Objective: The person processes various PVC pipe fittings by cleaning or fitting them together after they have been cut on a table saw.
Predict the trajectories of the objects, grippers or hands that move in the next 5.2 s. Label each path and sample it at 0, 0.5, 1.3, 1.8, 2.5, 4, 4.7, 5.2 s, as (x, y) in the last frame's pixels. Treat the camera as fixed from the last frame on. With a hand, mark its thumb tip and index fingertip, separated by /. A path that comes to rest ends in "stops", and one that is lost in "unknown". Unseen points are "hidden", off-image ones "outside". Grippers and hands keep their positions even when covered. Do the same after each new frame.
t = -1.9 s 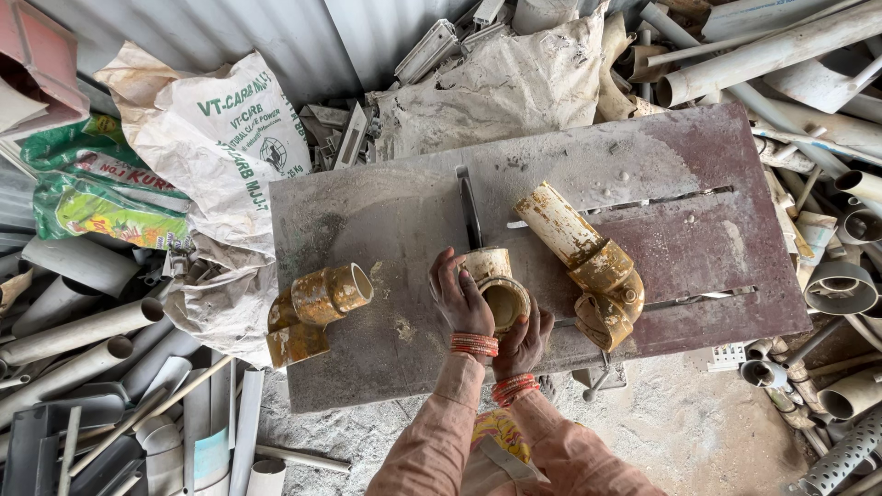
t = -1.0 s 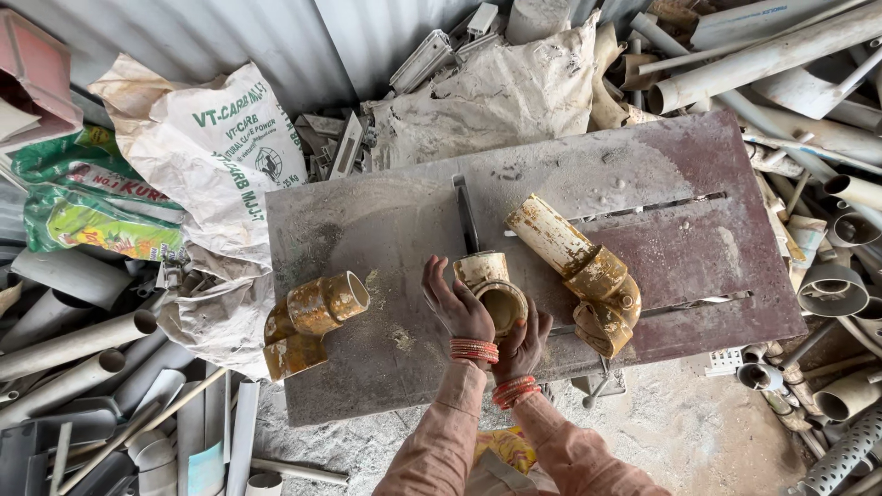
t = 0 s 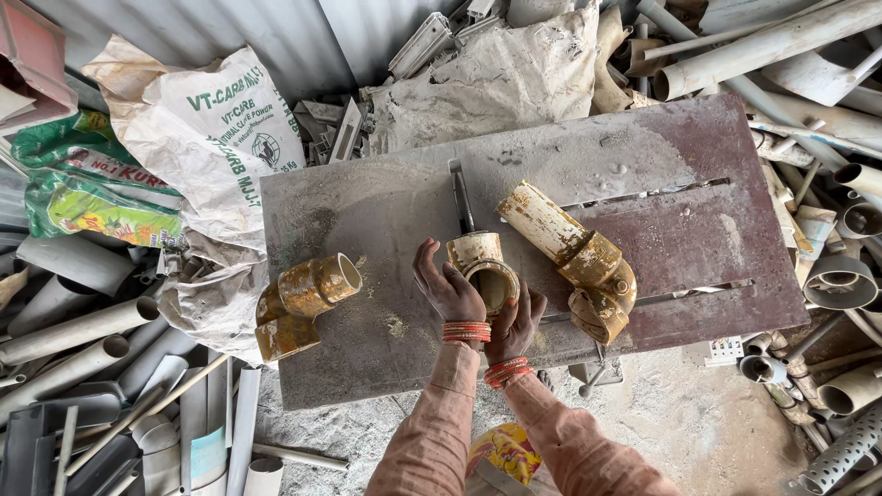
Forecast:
yellow-stained PVC tee fitting: (484, 278) (487, 277) (486, 265) (497, 313) (479, 375) (493, 389) (487, 351) (483, 346)
yellow PVC elbow with long white pipe stub: (579, 256) (579, 256) (579, 256) (579, 268) (753, 265) (734, 255) stops
left hand: (446, 263)/(436, 239) (452, 276)/(444, 243) (453, 263)/(443, 234) (482, 276)/(453, 262) (443, 386)/(442, 362) (480, 392)/(473, 365) (474, 354)/(466, 333) (476, 336)/(465, 325)
right hand: (513, 297)/(517, 275) (517, 298)/(521, 277) (516, 290)/(519, 269) (543, 279)/(574, 255) (729, 296)/(790, 261) (528, 427)/(533, 398) (518, 335)/(506, 328) (517, 328)/(503, 325)

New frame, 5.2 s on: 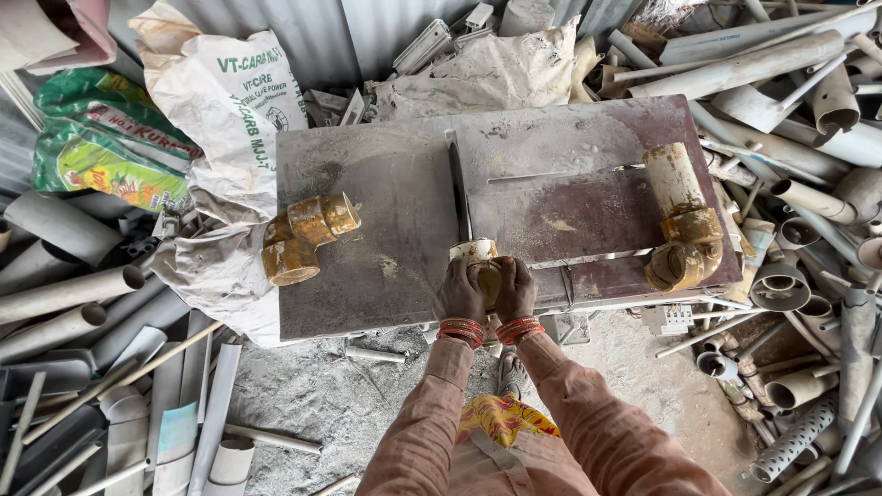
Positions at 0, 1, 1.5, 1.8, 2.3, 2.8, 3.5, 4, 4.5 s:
yellow-stained PVC tee fitting: (481, 277) (492, 277) (489, 272) (490, 270) (489, 268) (488, 264) stops
left hand: (475, 265)/(466, 259) (484, 257)/(465, 234) (481, 251)/(465, 239) (482, 249)/(467, 243) (481, 248)/(466, 245) (480, 244)/(466, 243) (481, 241)/(467, 240) stops
right hand: (512, 259)/(499, 263) (517, 296)/(513, 298) (516, 291)/(513, 295) (516, 290)/(513, 292) (516, 289)/(513, 285) (515, 285)/(513, 281) stops

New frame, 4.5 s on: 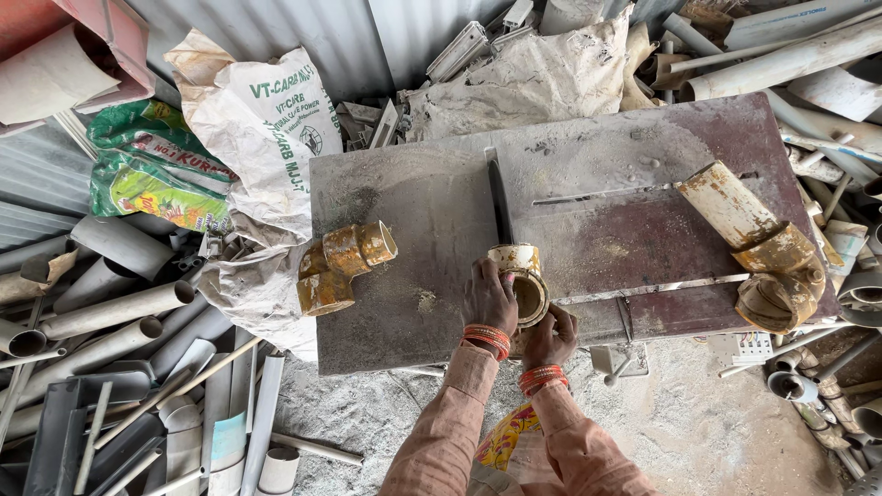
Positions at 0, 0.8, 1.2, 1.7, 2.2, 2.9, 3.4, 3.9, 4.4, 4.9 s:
yellow-stained PVC tee fitting: (521, 289) (516, 268) (521, 289) (508, 289) (536, 410) (530, 325) (539, 301) (534, 288) (527, 283) (527, 278)
left hand: (511, 273)/(494, 266) (507, 255)/(491, 251) (512, 277)/(497, 274) (490, 290)/(486, 269) (491, 389)/(506, 377) (551, 413)/(514, 361) (544, 344)/(516, 315) (545, 337)/(521, 328) (540, 331)/(517, 326) (539, 330)/(520, 326)
right hand: (551, 312)/(544, 307) (546, 293)/(541, 288) (553, 312)/(549, 306) (538, 312)/(535, 305) (576, 454)/(571, 406) (528, 374)/(565, 331) (537, 345)/(576, 313) (531, 329)/(572, 298) (522, 325)/(565, 291) (524, 319)/(565, 288)

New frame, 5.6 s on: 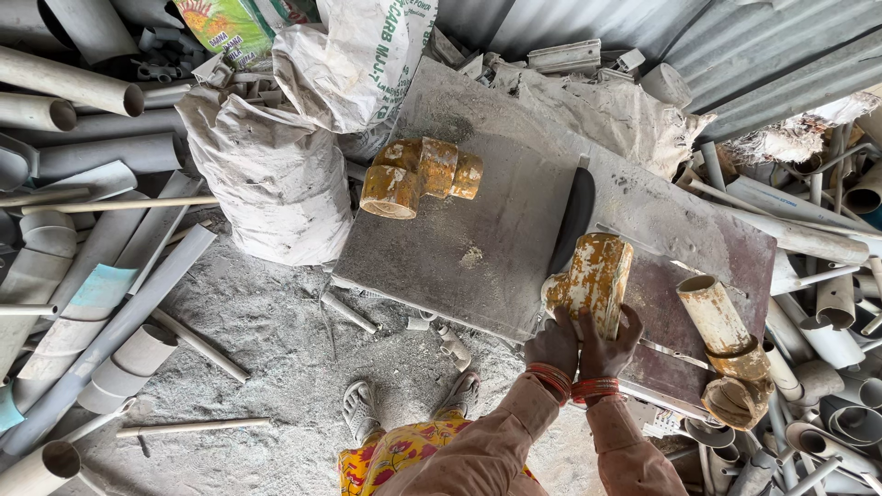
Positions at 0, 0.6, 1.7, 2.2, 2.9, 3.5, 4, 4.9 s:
yellow-stained PVC tee fitting: (594, 282) (594, 281) (595, 279) (597, 294) (604, 387) (611, 429) (575, 364) (587, 300)
left hand: (576, 330)/(557, 317) (574, 327)/(558, 313) (573, 323)/(558, 306) (571, 338)/(553, 320) (562, 445)/(565, 404) (590, 459)/(590, 406) (546, 369)/(531, 343) (548, 300)/(555, 288)
right hand: (583, 312)/(624, 303) (586, 310)/(626, 305) (592, 307)/(627, 307) (580, 332)/(622, 323) (595, 427)/(614, 387) (622, 452)/(580, 413) (595, 384)/(569, 377) (585, 312)/(616, 302)

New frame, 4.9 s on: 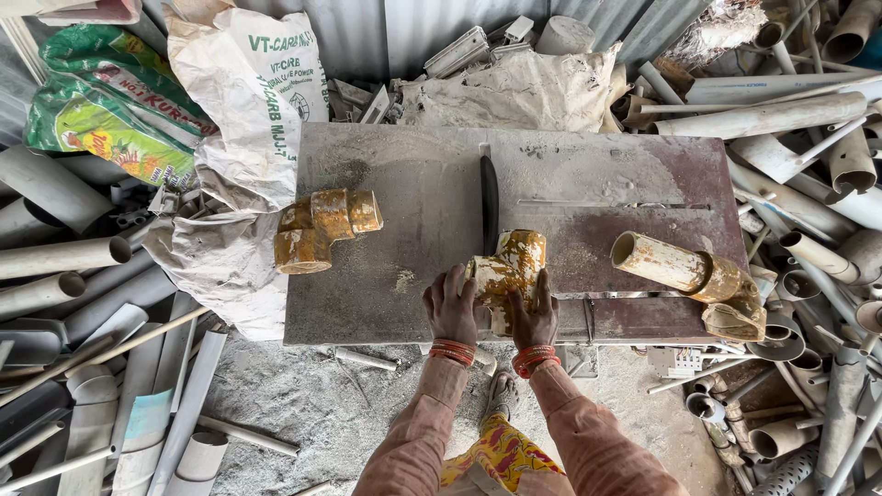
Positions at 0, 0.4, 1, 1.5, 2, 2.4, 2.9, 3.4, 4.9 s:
yellow-stained PVC tee fitting: (511, 278) (508, 272) (507, 269) (507, 265) (506, 282) (522, 377) (513, 373) (506, 357) (476, 377)
left hand: (474, 291)/(473, 278) (479, 293)/(481, 278) (478, 294)/(481, 276) (477, 292)/(480, 274) (475, 311)/(478, 297) (464, 420)/(451, 391) (491, 437)/(478, 399) (491, 417)/(474, 379) (454, 336)/(436, 326)
right hand: (510, 290)/(546, 269) (512, 282)/(546, 265) (514, 277)/(546, 263) (514, 274)/(545, 259) (489, 323)/(546, 283) (548, 396)/(518, 379) (552, 392)/(505, 381) (542, 364)/(495, 360) (480, 438)/(511, 364)

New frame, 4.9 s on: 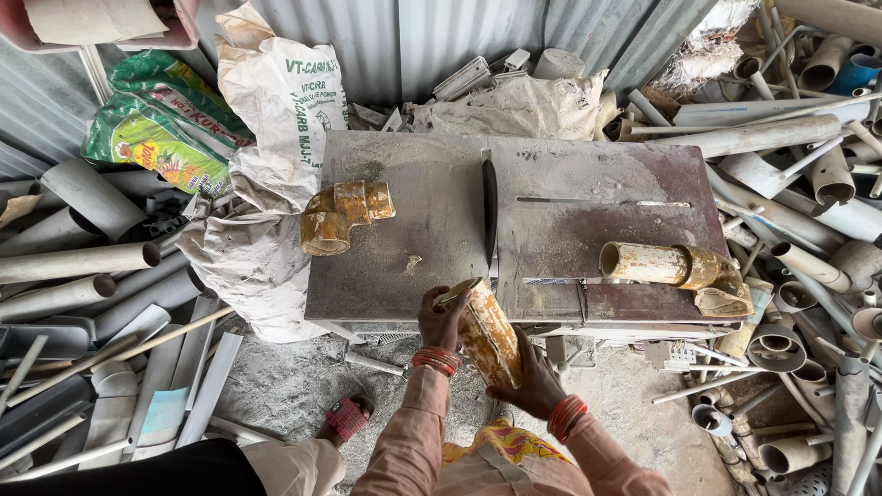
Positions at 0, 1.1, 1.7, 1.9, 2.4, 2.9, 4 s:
yellow-stained PVC tee fitting: (487, 333) (498, 276) (509, 275) (519, 284) (519, 310) (502, 297) (516, 321)
left hand: (467, 294)/(450, 290) (489, 303)/(484, 272) (512, 310)/(505, 269) (527, 314)/(526, 282) (514, 364)/(506, 336) (482, 348)/(482, 323) (521, 363)/(502, 341)
right hand: (489, 388)/(518, 323) (520, 297)/(525, 277) (540, 299)/(546, 280) (549, 313)/(551, 300) (515, 353)/(506, 348) (512, 356)/(510, 345) (544, 331)/(512, 329)

